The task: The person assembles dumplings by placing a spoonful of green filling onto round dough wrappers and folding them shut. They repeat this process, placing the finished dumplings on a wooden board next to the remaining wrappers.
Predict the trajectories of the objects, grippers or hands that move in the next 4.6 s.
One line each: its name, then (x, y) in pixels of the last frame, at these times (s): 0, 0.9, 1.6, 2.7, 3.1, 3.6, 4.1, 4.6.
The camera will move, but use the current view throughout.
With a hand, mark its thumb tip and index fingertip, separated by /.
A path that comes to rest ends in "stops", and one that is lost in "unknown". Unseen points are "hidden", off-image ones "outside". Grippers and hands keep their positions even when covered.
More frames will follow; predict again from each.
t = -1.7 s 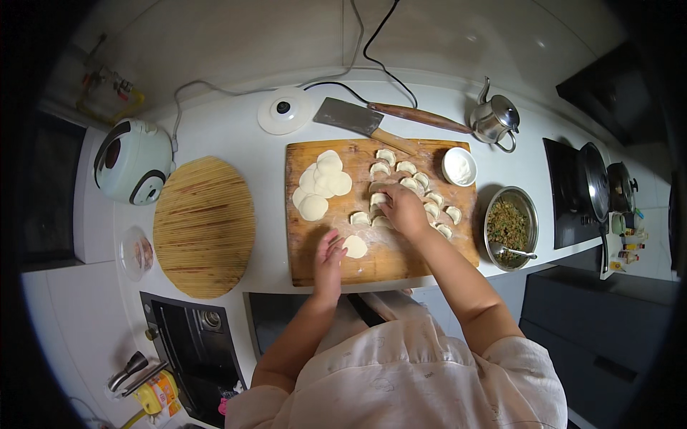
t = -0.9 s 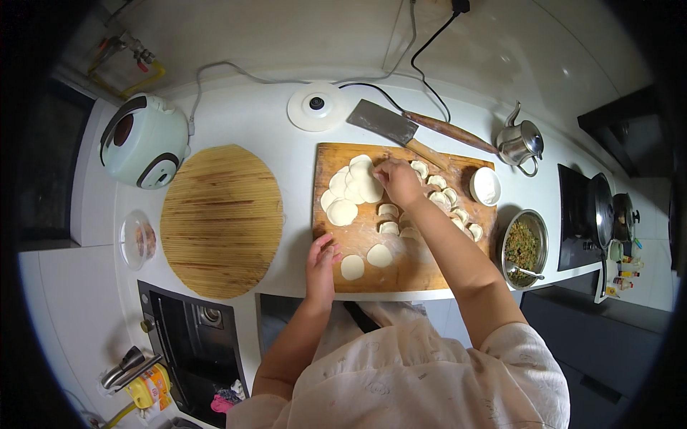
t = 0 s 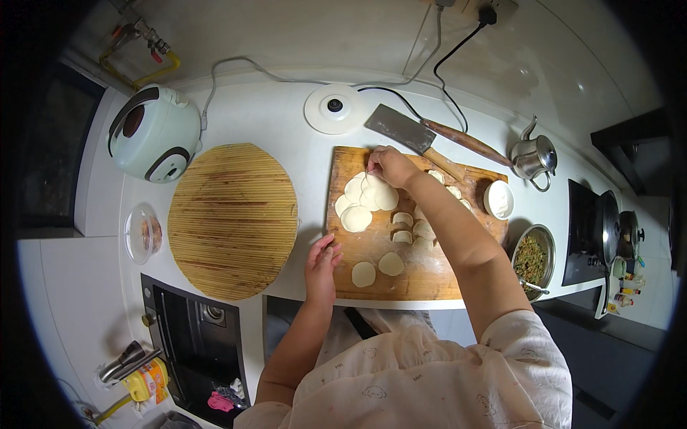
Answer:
round dough wrapper: (376, 190) (375, 189) (389, 201) (487, 273) (491, 284) stops
metal spoon: (531, 285) (531, 285) (531, 285) (524, 281) (533, 285) (556, 299) (539, 304) (532, 289)
left hand: (328, 247)/(330, 236) (325, 252)/(326, 240) (351, 246)/(364, 240) (488, 275)/(488, 263) (492, 283)/(493, 272) (494, 286)/(494, 276) (496, 283)/(495, 274) (491, 279)/(494, 273)
right hand: (376, 171)/(374, 168) (376, 173)/(376, 170) (401, 195)/(398, 191) (537, 285)/(539, 282) (529, 287)/(530, 282) (552, 303)/(552, 296) (537, 306)/(535, 301) (533, 284)/(524, 282)

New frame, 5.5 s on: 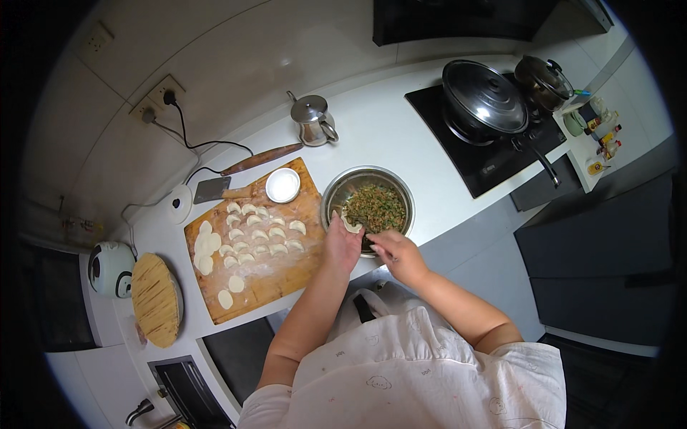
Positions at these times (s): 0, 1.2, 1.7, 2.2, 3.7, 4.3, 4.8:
round dough wrapper: (351, 223) (350, 225) (348, 229) (348, 229) (323, 234) (328, 245) (322, 255)
metal spoon: (368, 237) (391, 235) (392, 228) (389, 235) (390, 243) stops
left hand: (332, 213)/(348, 207) (328, 219)/(349, 210) (326, 224)/(345, 212) (328, 224)/(345, 213) (298, 229)/(321, 219) (299, 231)/(332, 227) (298, 239)/(330, 235)
right hand: (377, 248)/(372, 237) (405, 234)/(395, 234) (408, 225)/(400, 225) (402, 232)/(397, 232) (396, 255)/(384, 250) (357, 257)/(359, 245) (343, 268)/(343, 258)

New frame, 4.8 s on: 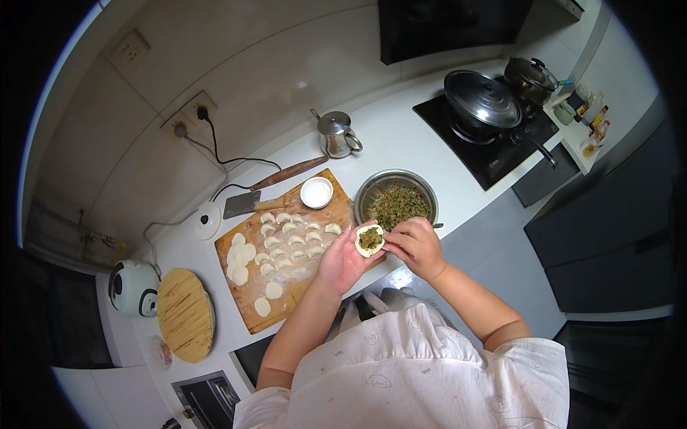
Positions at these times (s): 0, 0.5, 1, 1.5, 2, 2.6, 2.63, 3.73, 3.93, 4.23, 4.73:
round dough wrapper: (369, 239) (366, 245) (362, 247) (354, 241) (350, 234) (347, 247) (347, 247) (342, 245) (341, 246) (339, 244) (345, 239)
left hand: (346, 227)/(373, 223) (370, 251)/(376, 232) (367, 255)/(369, 234) (354, 245)/(359, 227) (347, 234)/(353, 220) (354, 249)/(355, 225) (354, 249)/(354, 225) (347, 250)/(338, 214) (348, 251)/(339, 212) (351, 250)/(338, 208) (355, 248)/(350, 223)
right hand: (389, 248)/(390, 236) (382, 254)/(385, 245) (372, 249)/(376, 234) (365, 241)/(363, 233) (363, 238)/(362, 226) (359, 242)/(355, 233) (359, 241)/(356, 232) (352, 247)/(347, 231) (353, 245)/(347, 232) (352, 246)/(346, 232) (350, 238)/(351, 228)

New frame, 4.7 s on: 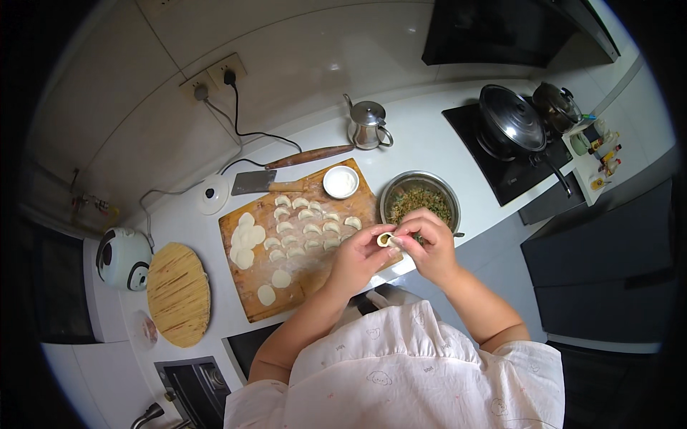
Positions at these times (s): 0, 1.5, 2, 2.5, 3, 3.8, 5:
round dough wrapper: (386, 240) (386, 248) (378, 256) (351, 233) (330, 258) (301, 223) (286, 219)
left hand: (394, 251)/(391, 224) (387, 253)/(392, 235) (381, 253)/(383, 228) (343, 238)/(351, 221) (321, 262)/(331, 249) (269, 282)/(270, 274) (243, 291)/(245, 284)
right hand: (394, 241)/(398, 231) (387, 249)/(388, 233) (380, 250)/(372, 229) (360, 234)/(351, 222) (333, 261)/(332, 242) (311, 227)/(310, 218) (260, 216)/(260, 211)

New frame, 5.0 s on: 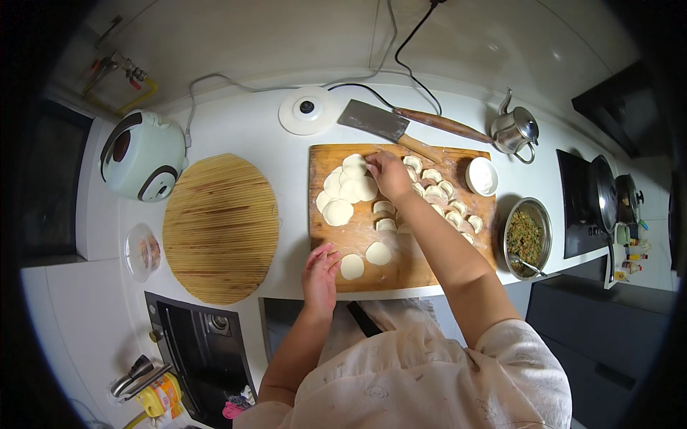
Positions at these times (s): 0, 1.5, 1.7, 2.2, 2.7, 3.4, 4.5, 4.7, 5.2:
round dough wrapper: (354, 166) (353, 173) (351, 171) (353, 171) (359, 165) (410, 221) (476, 260) (474, 265) (476, 270)
left hand: (323, 254)/(326, 245) (329, 256)/(334, 248) (322, 262)/(327, 254) (318, 263)/(323, 256) (319, 264)/(324, 257) (389, 211)/(414, 203) (472, 248)/(478, 243) (470, 253)/(475, 248) (470, 258)/(477, 254)
right hand: (371, 166)/(372, 159) (359, 183)/(359, 164) (351, 178)/(353, 161) (356, 165)/(355, 158) (364, 157)/(364, 152) (488, 223)/(483, 218) (519, 270)/(521, 263) (527, 261)/(526, 255) (528, 273)/(525, 268)

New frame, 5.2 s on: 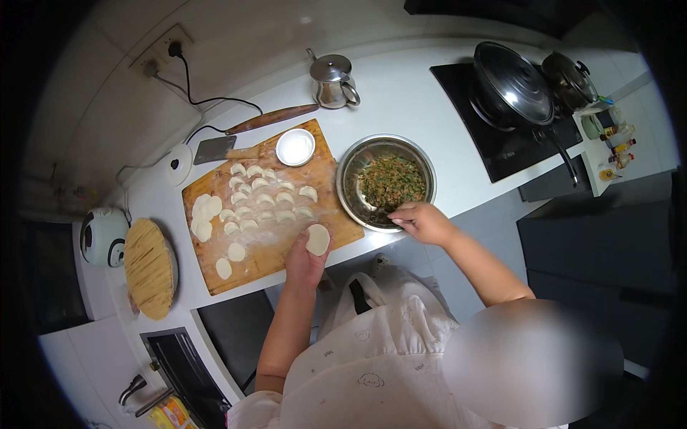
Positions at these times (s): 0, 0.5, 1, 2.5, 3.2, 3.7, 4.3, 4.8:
round dough wrapper: (317, 239) (319, 237) (318, 235) (362, 199) (365, 191) (359, 190) (368, 195) (374, 201)
metal spoon: (394, 219) (405, 222) (394, 216) (421, 194) (422, 203) (420, 213) (422, 208) (415, 201)
left hand: (304, 230)/(315, 223) (308, 229)/(318, 221) (309, 230)/(316, 220) (348, 190)/(360, 186) (345, 184)/(362, 177) (339, 184)/(356, 176) (347, 182)/(369, 177) (355, 183)/(380, 185)
right hand: (399, 221)/(393, 217) (408, 224)/(403, 220) (396, 213)/(389, 213) (438, 197)/(424, 191) (428, 214)/(424, 204) (430, 225)/(424, 218) (441, 210)/(432, 213) (432, 202)/(424, 201)

